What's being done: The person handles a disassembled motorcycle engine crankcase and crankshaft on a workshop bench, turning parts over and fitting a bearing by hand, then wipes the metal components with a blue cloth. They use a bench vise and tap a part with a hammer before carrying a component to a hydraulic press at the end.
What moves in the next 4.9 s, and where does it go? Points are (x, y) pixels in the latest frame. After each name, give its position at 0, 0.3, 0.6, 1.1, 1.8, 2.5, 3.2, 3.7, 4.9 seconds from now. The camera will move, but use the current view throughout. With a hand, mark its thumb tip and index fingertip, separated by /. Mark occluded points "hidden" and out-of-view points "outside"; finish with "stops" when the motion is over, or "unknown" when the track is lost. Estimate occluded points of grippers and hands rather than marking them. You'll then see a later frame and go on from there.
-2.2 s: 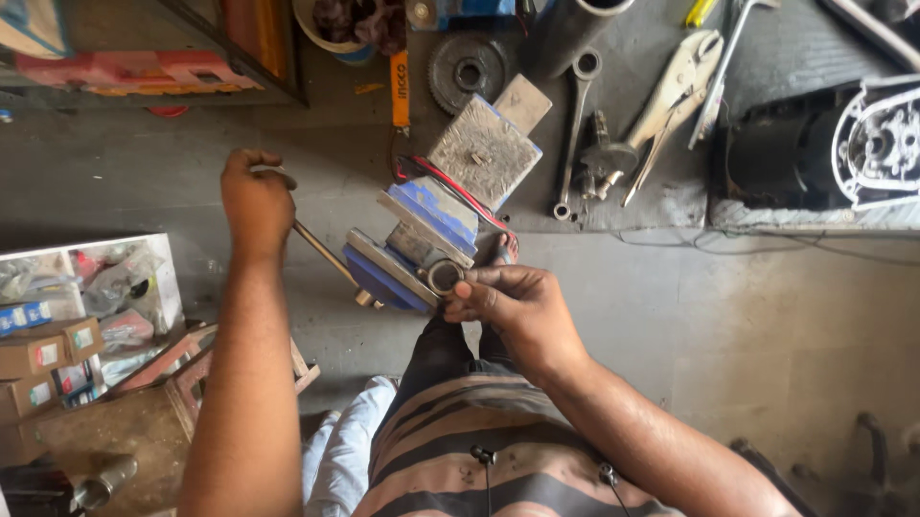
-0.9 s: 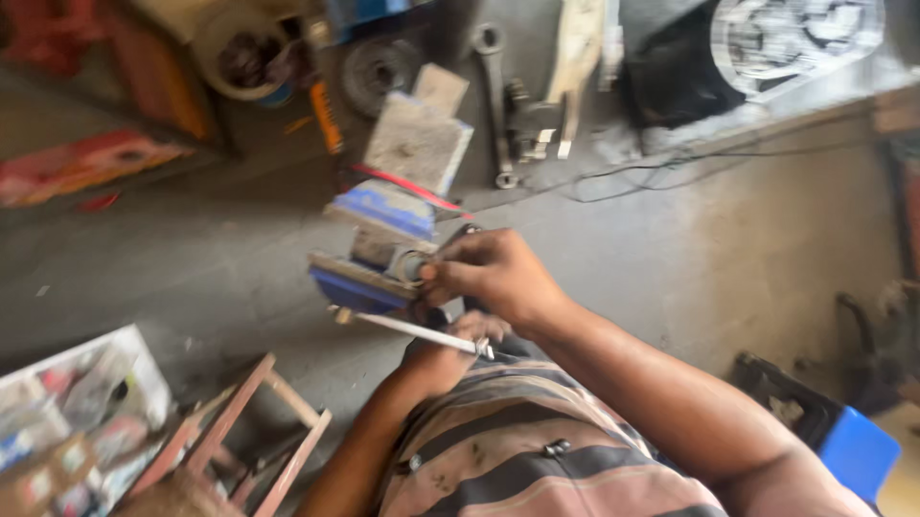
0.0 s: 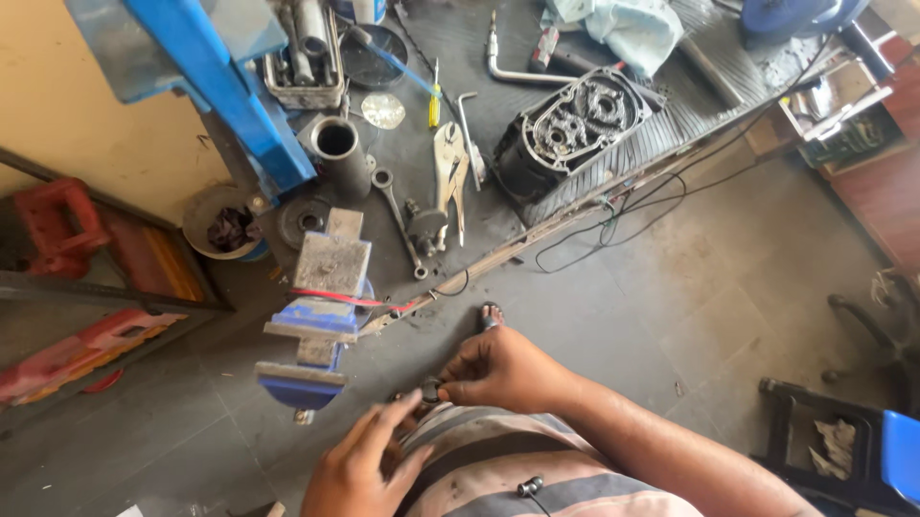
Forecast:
small steel bearing ring: (431, 389) (514, 299) (555, 219) (448, 302) (412, 307) (576, 207) (663, 151) (659, 172) hidden
steel crankshaft half: (425, 227) (425, 227) (425, 227) (425, 227) (429, 229) (611, 234) (681, 180) (673, 194) (720, 164)
steel vise handle rod: (352, 400) (331, 386) stops
left hand: (420, 453)/(413, 401) (520, 312)/(509, 271) (563, 232)/(549, 194) (468, 300)/(432, 286) (433, 322)/(408, 291) (583, 233)/(574, 180) (674, 176)/(654, 127) (668, 190)/(657, 150) (728, 165)/(724, 125)
right hand: (447, 394)/(450, 384) (525, 308)/(524, 306) (570, 233)/(560, 225) (508, 251)/(482, 232) (443, 233)/(439, 218) (609, 213)/(611, 216) (678, 165)/(674, 166) (681, 172)/(664, 181) (685, 174)/(678, 180)

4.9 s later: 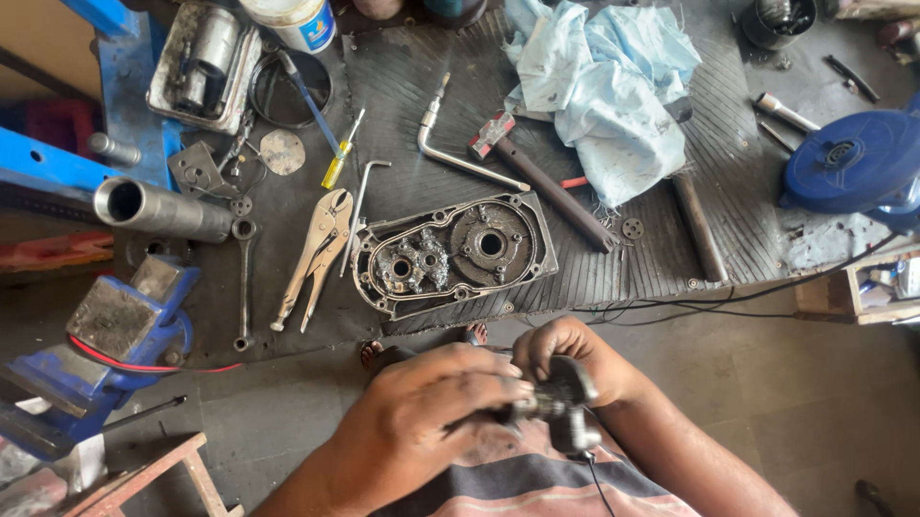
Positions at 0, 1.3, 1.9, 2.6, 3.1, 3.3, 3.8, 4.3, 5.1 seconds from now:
steel crankshaft half: (558, 405) (561, 385) (533, 391) (357, 431) (95, 476) (63, 470) (48, 453) (36, 446) (18, 445)
steel vise handle rod: (144, 414) (144, 414) (144, 414) (144, 414) (79, 444) (139, 432) (237, 413) (61, 458) hidden
left hand: (513, 439)/(517, 390) (516, 408)/(519, 350) (482, 403)/(486, 358) (344, 464)/(320, 351) outside (73, 455)/(70, 434) (166, 405)/(189, 399) outside (205, 402)/(228, 396)
right hand: (545, 377)/(545, 375) (565, 368)/(573, 363) (545, 355)/(547, 362) (407, 420)/(402, 408) (190, 473)/(142, 465) (154, 464)/(105, 458) (141, 437)/(92, 441) (127, 442)/(80, 440) (105, 462)/(71, 445)

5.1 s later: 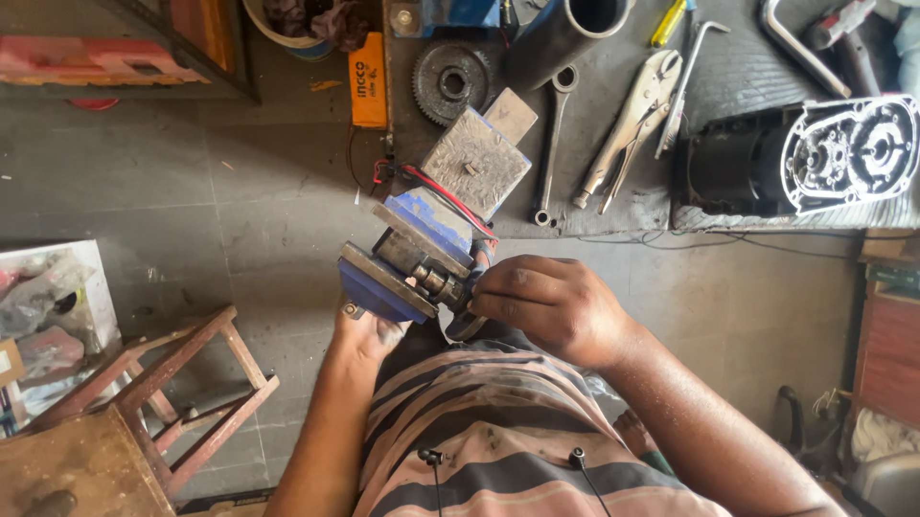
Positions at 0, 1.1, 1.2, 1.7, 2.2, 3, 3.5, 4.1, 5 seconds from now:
steel crankshaft half: (453, 296) (449, 299) (449, 298) (447, 298) (447, 296) (451, 296) (451, 296) (453, 299) (519, 358)
steel vise handle rod: hidden hidden hidden hidden (300, 258) (311, 254) (320, 267) (404, 329) (379, 302)
left hand: (380, 271)/(399, 267) (322, 222)/(328, 211) (317, 218)/(328, 210) (300, 200)/(295, 211) (273, 188)/(253, 205) (267, 187)/(278, 175) (301, 236)/(309, 233) (449, 330)/(454, 339) (487, 416)/(476, 365)
right hand: (507, 322)/(478, 302) (509, 320)/(473, 299) (508, 321)/(472, 299) (509, 323)/(473, 299) (508, 321)/(472, 297) (506, 307)/(473, 295) (509, 312)/(474, 297) (513, 307)/(480, 298) (574, 391)/(558, 378)

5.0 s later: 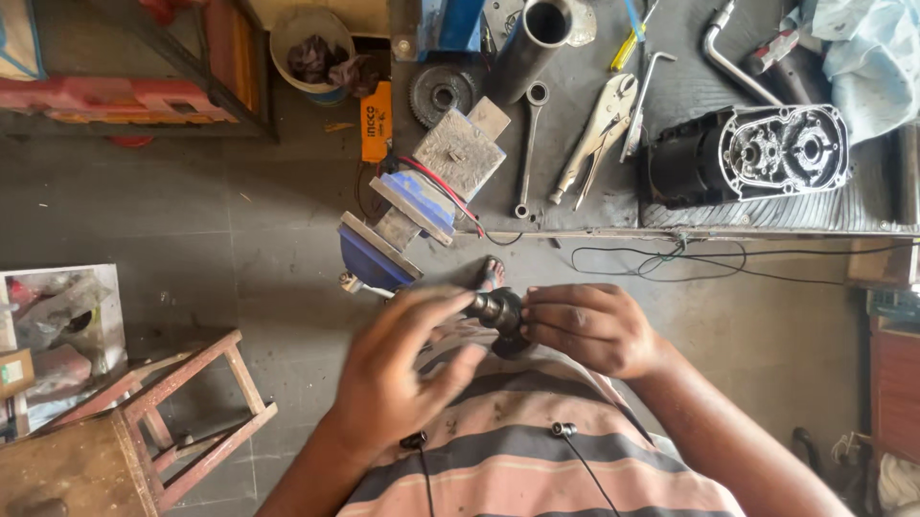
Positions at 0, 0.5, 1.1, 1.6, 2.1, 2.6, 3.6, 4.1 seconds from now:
steel crankshaft half: (499, 312) (707, 272) outside outside outside outside (802, 217) (747, 280)
left hand: (469, 352)/(458, 302) (700, 294)/(707, 248) (875, 286)/(907, 246) outside outside outside (914, 208)/(838, 183) (783, 240)/(777, 232)
right hand: (548, 342)/(532, 326) (751, 296)/(744, 285) outside outside outside outside (768, 177)/(733, 184) (737, 234)/(685, 233)

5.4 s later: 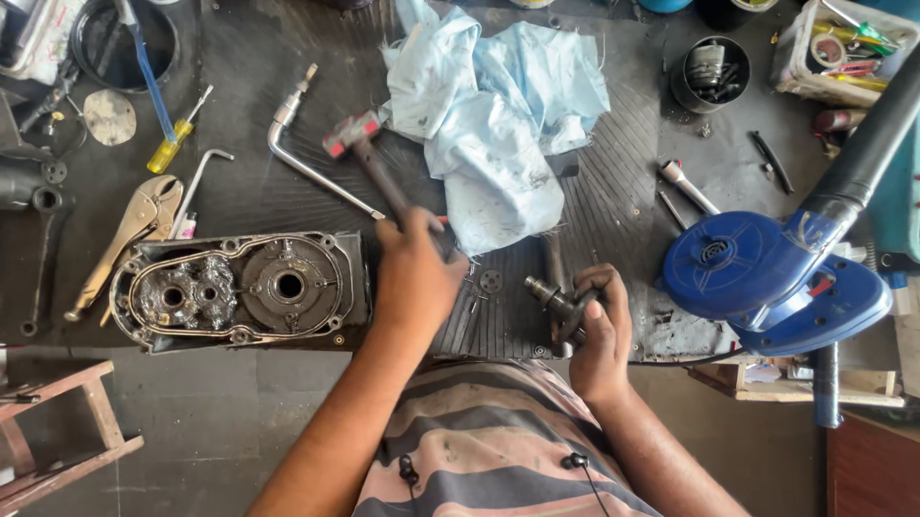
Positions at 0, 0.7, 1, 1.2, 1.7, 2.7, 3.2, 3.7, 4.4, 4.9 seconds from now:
small steel bearing ring: hidden hidden hidden hidden hidden hidden (520, 315) (439, 241) (344, 154) (344, 154)
steel crankshaft half: (563, 307) (571, 256) (552, 238) (542, 246) (557, 249) (562, 280) (561, 310) (574, 302) hidden hidden
red-headed hammer: (385, 184) (463, 292) (507, 330) (502, 379) (457, 280) (432, 249) (413, 243) stops
light blue cloth: (492, 122) (492, 122) (492, 122) (492, 122) (492, 122) (492, 122) (492, 122) (492, 122) (629, 259) (523, 276)
left hand: (461, 254)/(432, 218) (465, 328)/(460, 316) (486, 352)/(477, 325) (488, 357)/(478, 332) (466, 315)/(448, 294) (432, 287)/(416, 245) (534, 334)/(529, 296) (404, 173)/(388, 149) (616, 393)/(625, 345) (533, 330)/(514, 301)
right hand: (596, 302)/(580, 294) (624, 235)/(591, 239) (605, 218)/(572, 225) (594, 224)/(565, 228) (606, 229)/(581, 231) (585, 241)/(566, 262) (580, 267)/(564, 292) (596, 263)/(579, 288) (645, 268)/(601, 265) (593, 260)/(530, 258)

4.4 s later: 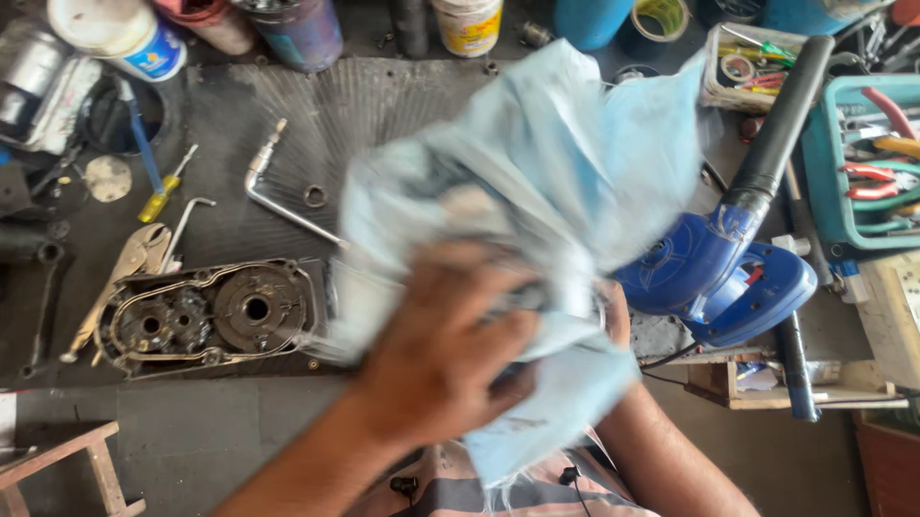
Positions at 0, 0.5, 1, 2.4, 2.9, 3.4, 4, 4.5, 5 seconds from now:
steel crankshaft half: hidden hidden hidden hidden hidden hidden (149, 465) (122, 501) (164, 492)
light blue cloth: (525, 244) (482, 288) (479, 280) (432, 271) (426, 260) (395, 354) (178, 399) (155, 448) (154, 448)
left hand: (532, 368)/(521, 316) (482, 332)/(463, 308) (493, 334)/(470, 319) (386, 265)/(402, 243) (392, 267)/(378, 237) (281, 423)/(313, 370) (127, 494)/(156, 433) (111, 461)/(144, 435) (120, 488)/(135, 445)
right hand: (588, 270)/(548, 271) (548, 270)/(495, 276) (564, 284)/(522, 270) (486, 321)/(483, 285) (473, 321)/(485, 270) (448, 344)/(464, 298) (188, 373)/(209, 320) (158, 491)/(165, 451) (176, 429)/(185, 401)

